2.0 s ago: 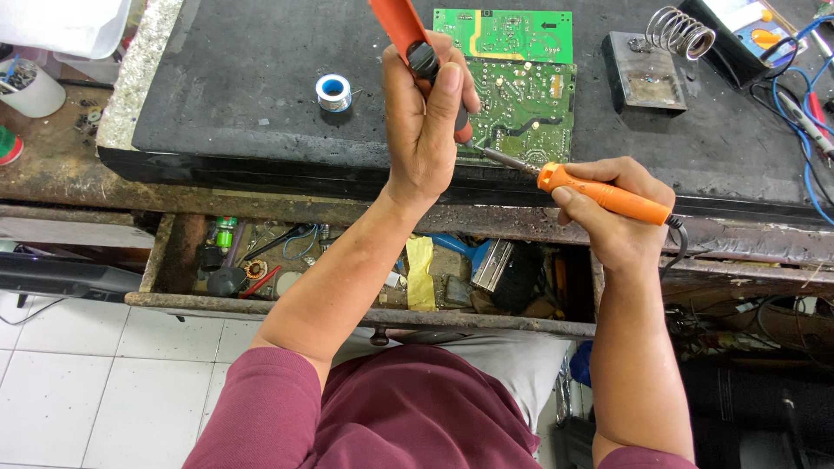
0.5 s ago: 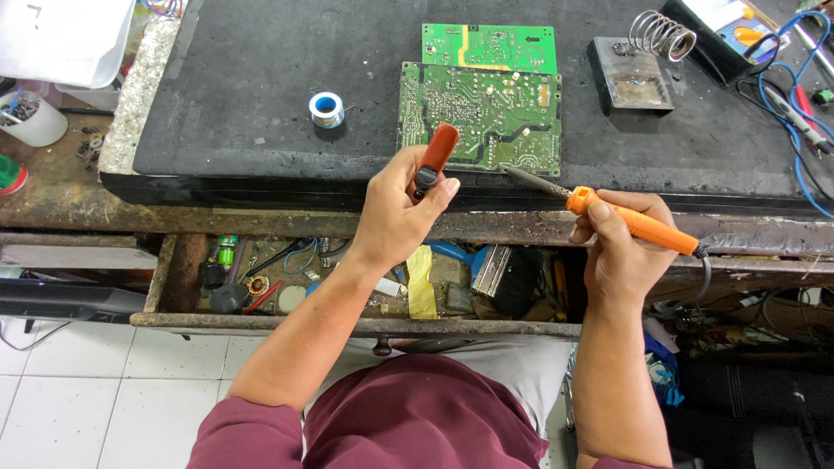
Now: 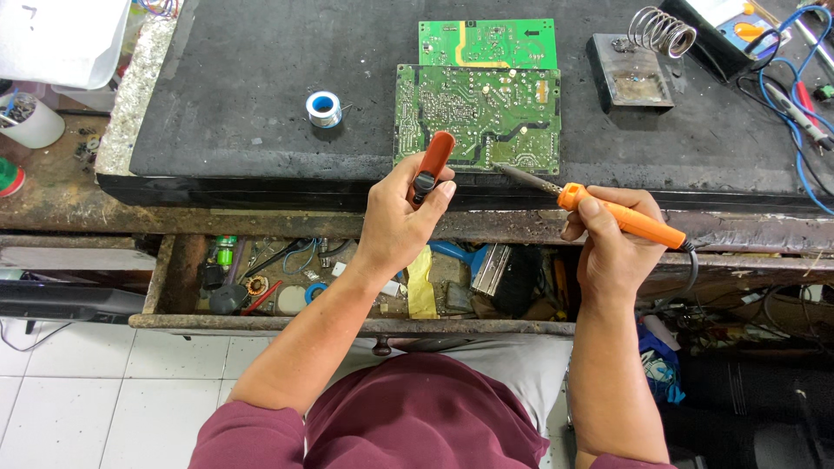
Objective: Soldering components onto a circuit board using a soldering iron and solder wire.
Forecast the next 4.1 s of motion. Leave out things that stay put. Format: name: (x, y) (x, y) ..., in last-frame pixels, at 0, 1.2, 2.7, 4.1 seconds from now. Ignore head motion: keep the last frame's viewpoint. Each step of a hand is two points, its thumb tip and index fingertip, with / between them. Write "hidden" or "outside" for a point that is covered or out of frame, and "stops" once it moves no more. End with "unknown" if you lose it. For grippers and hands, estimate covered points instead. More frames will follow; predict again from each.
orange soldering iron: (593, 206) (592, 201) (601, 201) (576, 229)
red and black desoldering pump: (425, 181) (416, 107) (438, 159) (431, 125)
left hand: (449, 185)/(451, 176) (442, 125)/(444, 103) (439, 173)/(453, 193) (455, 134)/(465, 124)
right hand: (585, 198)/(592, 199) (575, 205)/(591, 190) (593, 198)/(598, 196) (564, 227)/(582, 216)

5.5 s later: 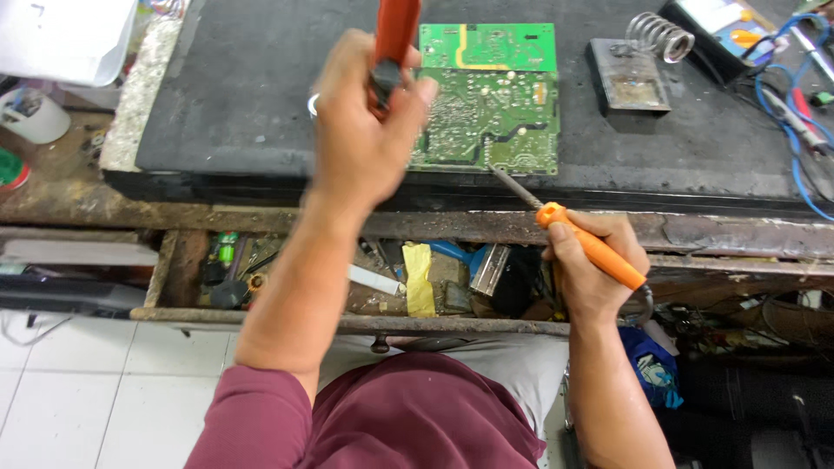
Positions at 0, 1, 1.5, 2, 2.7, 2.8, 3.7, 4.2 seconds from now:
orange soldering iron: (569, 227) (579, 215) stops
red and black desoldering pump: (387, 74) (462, 156) (469, 154) (467, 154) (468, 157) (468, 157) (411, 76) (450, 65)
blue solder wire spool: (315, 106) (467, 165) (476, 163) (474, 164) (474, 167) (473, 166) (307, 101) (307, 101)
left hand: (425, 80)/(412, 67) (459, 178)/(467, 145) (467, 173)/(476, 144) (467, 174)/(474, 143) (467, 177)/(475, 146) (466, 174)/(473, 145) (438, 95)/(441, 89) (476, 83)/(480, 60)
right hand: (559, 223)/(573, 220) (572, 206)/(581, 204) (576, 207)/(586, 202) (573, 208)/(586, 202) (569, 213)/(584, 202) (569, 212)/(583, 200) (569, 211)/(580, 206) (570, 212)/(581, 207)

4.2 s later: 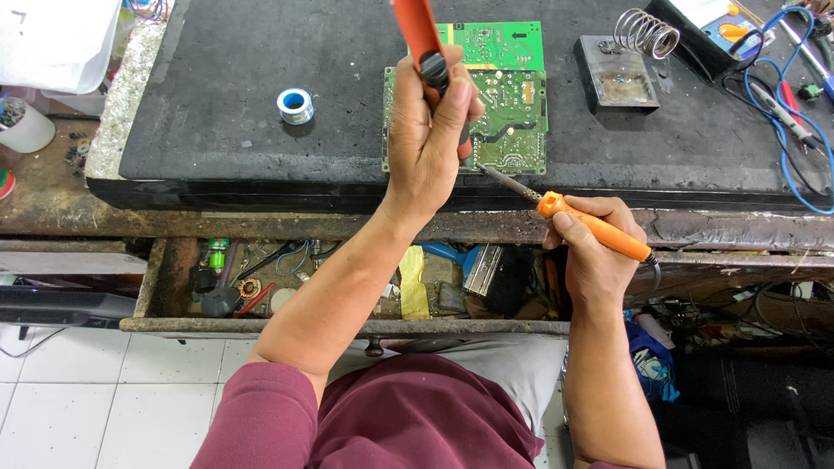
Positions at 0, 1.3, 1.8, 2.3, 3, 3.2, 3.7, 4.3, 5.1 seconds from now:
orange soldering iron: (568, 214) (593, 213) (576, 210) (572, 211) (586, 210) (582, 203) (574, 201) (576, 194) (584, 162)
red and black desoldering pump: (434, 69) (430, 187) (399, 133) (414, 106) (446, 156) (435, 166) (401, 101) (423, 87) (431, 86)
left hand: (460, 86)/(464, 63) (430, 189)/(439, 230) (429, 148)/(432, 122) (441, 117)/(443, 99) (444, 190)/(464, 198) (430, 169)/(448, 206) (428, 114)/(429, 88) (446, 101)/(451, 79) (455, 101)/(461, 84)
right hand: (560, 212)/(571, 207) (587, 209)/(595, 205) (571, 205)/(577, 205) (563, 211)/(568, 207) (580, 205)/(591, 199) (574, 196)/(584, 192) (570, 197)/(575, 197) (565, 196)/(577, 186) (569, 173)/(578, 151)

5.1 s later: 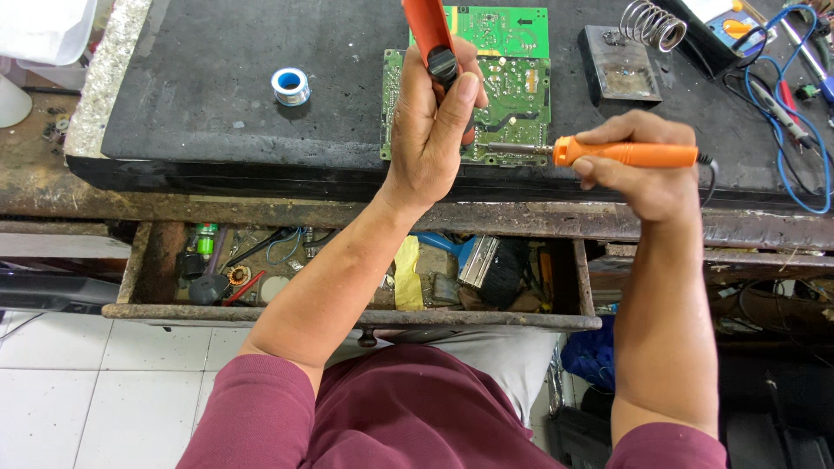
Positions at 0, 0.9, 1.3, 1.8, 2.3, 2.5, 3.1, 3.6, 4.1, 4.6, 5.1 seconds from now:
orange soldering iron: (590, 152) (588, 98) (571, 193) (556, 208) (559, 206) stops
red and black desoldering pump: (443, 65) (435, 60) (432, 61) (438, 62) (440, 62) (440, 62) (244, 58) (388, 95) (459, 131) (466, 135) (465, 135)
blue solder wire spool: (291, 87) (291, 87) (291, 87) (291, 87) (291, 87) (291, 87) (291, 87) (401, 113) (463, 141) (470, 145) (471, 146)
left hand: (467, 81)/(473, 65) (460, 79)/(462, 57) (456, 77)/(461, 58) (464, 77)/(466, 58) (465, 79)/(467, 57) (467, 78)/(468, 59) (295, 84)/(243, 75) (401, 132)/(400, 91) (449, 153)/(454, 129) (458, 158)/(461, 133) (457, 157)/(462, 132)
right hand: (574, 164)/(584, 141) (575, 110)/(576, 97) (556, 192)/(568, 183) (547, 209)/(561, 200) (549, 208)/(564, 197) (552, 204)/(567, 195) (548, 207)/(566, 195) (551, 203)/(566, 192) stops

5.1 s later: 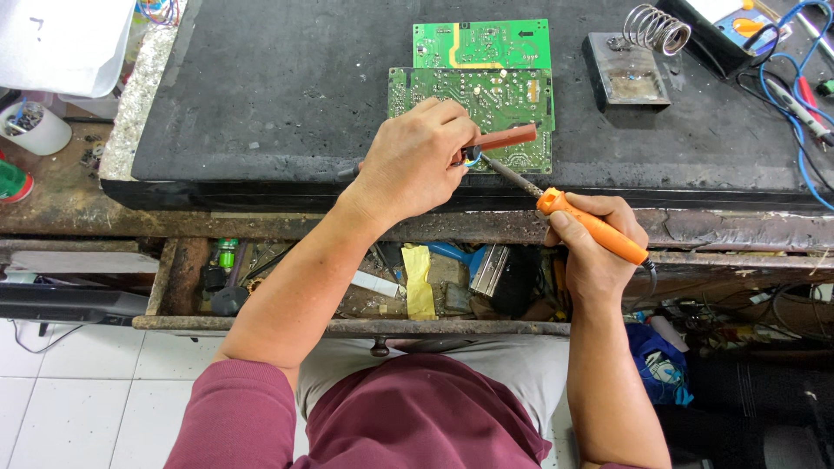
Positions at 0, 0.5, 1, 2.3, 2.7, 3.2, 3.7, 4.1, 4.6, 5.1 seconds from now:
orange soldering iron: (568, 211) (568, 210) (572, 208) (573, 207) (573, 205) (570, 208) (573, 208) (572, 206) (570, 207) (670, 212)
red and black desoldering pump: (468, 147) (466, 145) (466, 142) (466, 143) (318, 85) (299, 45) (434, 61) (433, 59) (425, 61) (529, 140)
blue solder wire spool: (473, 158) (471, 156) (473, 153) (472, 153) (326, 94) (316, 101) (298, 113) stops
left hand: (461, 169)/(464, 145) (461, 167)/(465, 138) (461, 165)/(465, 137) (461, 165)/(467, 138) (334, 110)/(316, 93) (326, 56)/(317, 57) (458, 79)/(461, 54) (459, 72)/(462, 53) (446, 73)/(453, 58) (533, 169)/(545, 152)
right hand: (555, 212)/(574, 196) (557, 212)/(575, 196) (561, 210)/(579, 195) (563, 208)/(580, 194) (563, 206)/(575, 197) (559, 209)/(572, 201) (560, 210)/(574, 199) (560, 208)/(573, 198) (558, 211)/(572, 200) (665, 215)/(679, 210)

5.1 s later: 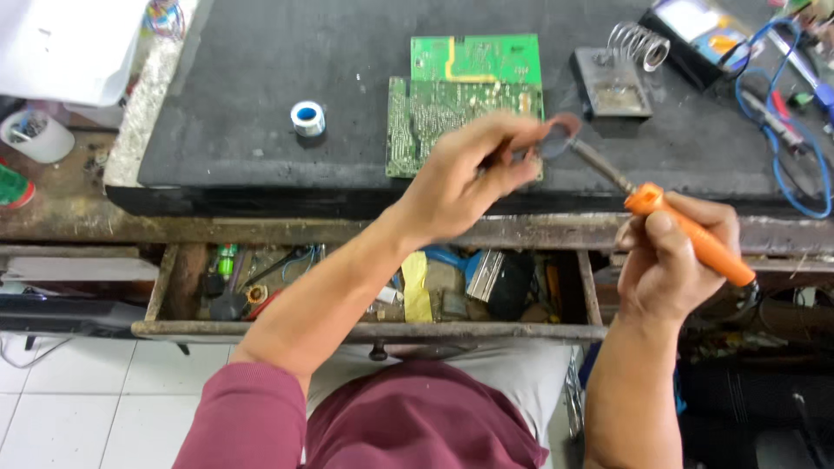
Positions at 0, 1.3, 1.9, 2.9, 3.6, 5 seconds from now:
orange soldering iron: (662, 212) (574, 195) (571, 190) (568, 186) (637, 181) (776, 100)
red and black desoldering pump: (532, 141) (433, 178) (431, 180) (424, 61) (369, 47) (349, 77)
left hand: (535, 167)/(546, 152) (450, 189)/(443, 160) (451, 192)/(447, 165) (445, 67)/(451, 58) (389, 56)/(376, 30) (396, 171)/(358, 110)
right hand: (657, 215)/(670, 212) (568, 188)/(578, 183) (564, 183)/(575, 176) (555, 187)/(566, 179) (613, 195)/(633, 175) (789, 70)/(783, 87)

